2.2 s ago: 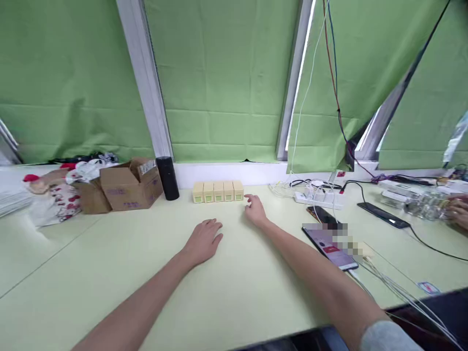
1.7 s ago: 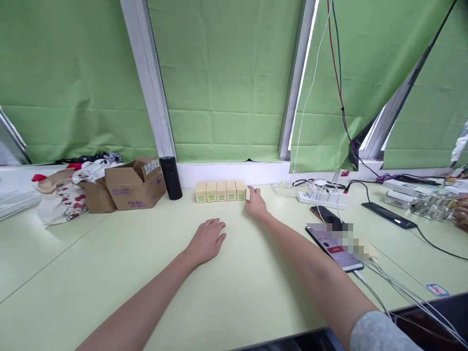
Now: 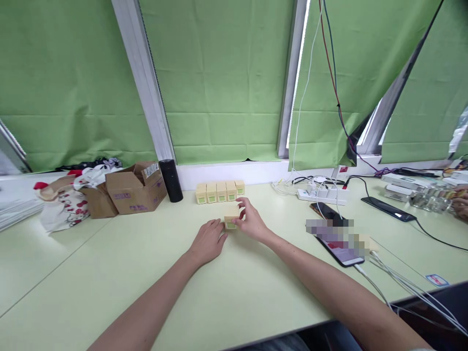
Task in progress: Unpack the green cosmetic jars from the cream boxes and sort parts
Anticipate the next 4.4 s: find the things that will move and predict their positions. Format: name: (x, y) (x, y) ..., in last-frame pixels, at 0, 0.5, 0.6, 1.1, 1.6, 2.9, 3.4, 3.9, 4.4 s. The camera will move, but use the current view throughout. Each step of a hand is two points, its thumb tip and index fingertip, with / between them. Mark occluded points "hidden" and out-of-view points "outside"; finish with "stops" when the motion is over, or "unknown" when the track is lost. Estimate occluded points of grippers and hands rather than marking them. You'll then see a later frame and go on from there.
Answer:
small cream box with green label: (232, 216) (235, 226) (235, 226) (235, 227) (236, 227) (233, 224) (228, 216) (233, 218) (236, 220)
left hand: (226, 234)/(227, 230) (225, 233)/(229, 226) (225, 232)/(227, 223) (222, 235)/(228, 221) (222, 230)/(227, 225) (233, 232)/(227, 223) (222, 224)/(222, 211) (226, 226)/(231, 224) (229, 227)/(235, 217)
right hand: (235, 220)/(236, 202) (242, 234)/(241, 211) (245, 235)/(243, 213) (242, 234)/(241, 219) (248, 226)/(244, 218) (251, 226)/(245, 215) (247, 222)/(245, 212) (242, 230)/(244, 211) (241, 228)/(245, 212)

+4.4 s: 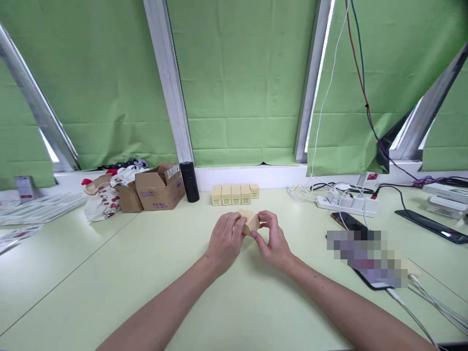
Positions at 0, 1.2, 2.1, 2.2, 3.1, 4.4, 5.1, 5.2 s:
left hand: (241, 230)/(248, 220) (247, 236)/(251, 232) (243, 236)/(250, 231) (244, 236)/(250, 231) (244, 234)/(242, 217) (244, 237)/(241, 214) (246, 240)/(241, 216) (246, 240)/(241, 216)
right hand: (254, 232)/(259, 215) (257, 237)/(255, 214) (257, 237)/(256, 215) (256, 236)/(256, 215) (261, 219)/(267, 208) (269, 223)/(257, 212) (262, 226)/(261, 230) (261, 230)/(261, 232)

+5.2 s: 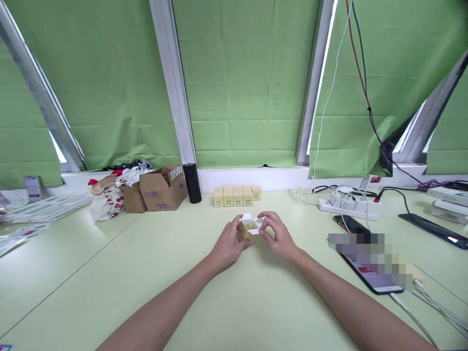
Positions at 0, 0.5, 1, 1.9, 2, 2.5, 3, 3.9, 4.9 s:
small cream box with green label: (248, 229) (247, 230) (247, 227) (248, 226) (249, 226) (247, 224) (238, 216) stops
green cosmetic jar: (250, 227) (249, 228) (250, 225) (254, 225) (255, 225) (260, 221) (271, 213) (266, 227) hidden
clear plastic jar holder: hidden hidden hidden hidden hidden (255, 223) (267, 215) (265, 232) hidden
left hand: (248, 241)/(243, 217) (249, 241)/(243, 218) (242, 235)/(248, 215) (241, 234)/(249, 216) (242, 233)/(250, 216) (242, 231)/(246, 212) (237, 225)/(230, 205) (232, 218)/(234, 214) (232, 220)/(237, 212)
right hand: (263, 231)/(263, 233) (261, 235)/(255, 225) (263, 227)/(254, 223) (260, 224)/(259, 228) (259, 223)/(260, 227) (266, 215)/(268, 220) (278, 206)/(278, 209) (269, 219)/(266, 221) (253, 226)/(252, 217)

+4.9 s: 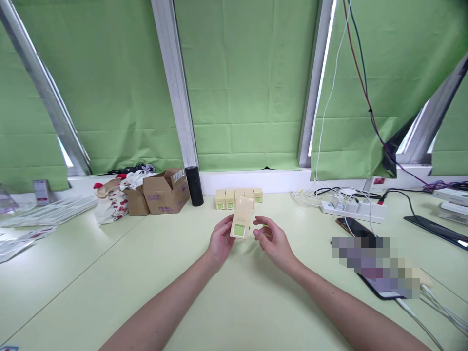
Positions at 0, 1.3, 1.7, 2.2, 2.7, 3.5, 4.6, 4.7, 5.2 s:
small cream box with green label: (241, 220) (251, 221) (250, 221) (249, 223) (250, 224) (251, 222) (251, 222) (251, 222) (254, 217)
left hand: (234, 223)/(240, 215) (251, 234)/(247, 217) (249, 235)/(247, 218) (250, 235)/(247, 218) (250, 234)/(248, 219) (251, 233)/(249, 216) (251, 232)/(249, 215) (252, 233)/(250, 215) (251, 238)/(249, 215)

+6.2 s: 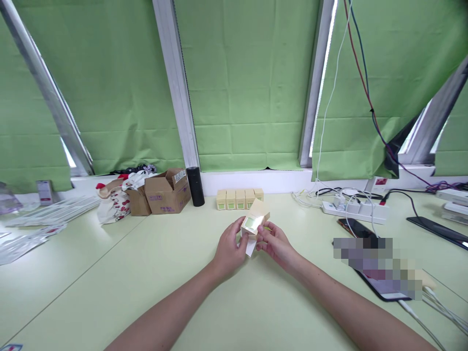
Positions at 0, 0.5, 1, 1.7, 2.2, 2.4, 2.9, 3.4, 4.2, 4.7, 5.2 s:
small cream box with green label: (254, 221) (256, 226) (255, 227) (253, 224) (255, 228) (254, 228) (221, 207) (206, 222) stops
left hand: (248, 233)/(248, 218) (250, 229)/(252, 228) (248, 229)/(251, 233) (247, 226)/(243, 230) (237, 231)/(248, 232) (238, 231)/(248, 232) (214, 211)/(214, 217) (203, 219)/(200, 227) (196, 216)/(195, 223) (214, 219)/(218, 220) (237, 237)/(242, 231)
right hand: (260, 226)/(259, 226) (258, 226)/(256, 220) (260, 226)/(256, 223) (259, 229)/(255, 223) (248, 247)/(250, 241) (247, 248)/(249, 243) (246, 250)/(248, 247) (247, 250)/(249, 247) (251, 242)/(252, 240) (271, 235)/(273, 221) (269, 239)/(269, 228)

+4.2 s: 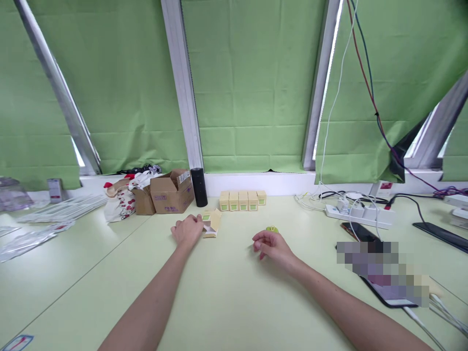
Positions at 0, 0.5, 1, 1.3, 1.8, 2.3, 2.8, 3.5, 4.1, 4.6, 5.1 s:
green cosmetic jar: (272, 230) (271, 233) (272, 233) (269, 223) (267, 225) (261, 227) (258, 232) (255, 230) (252, 236) (252, 236) (244, 224)
clear plastic jar holder: hidden (270, 238) (271, 238) (268, 227) (267, 231) (264, 232) (262, 234) (260, 235) (256, 240) (257, 239) (257, 232)
left hand: (200, 216)/(198, 223) (218, 219)/(222, 220) (240, 237)/(245, 232) (240, 235)/(246, 231) (246, 232)/(251, 230) (252, 231)/(253, 221) (251, 231)/(254, 224) (248, 228)/(248, 227) (247, 228)/(248, 232) (247, 229)/(248, 234) (240, 219)/(237, 223)
right hand: (254, 242)/(256, 241) (274, 237)/(276, 222) (272, 241)/(272, 229) (272, 226)/(267, 221) (275, 223)/(264, 220) (265, 232)/(268, 216) (259, 241)/(267, 218) (258, 239)/(264, 219) (255, 247)/(256, 226) (255, 244)/(257, 226) (263, 238)/(264, 220)

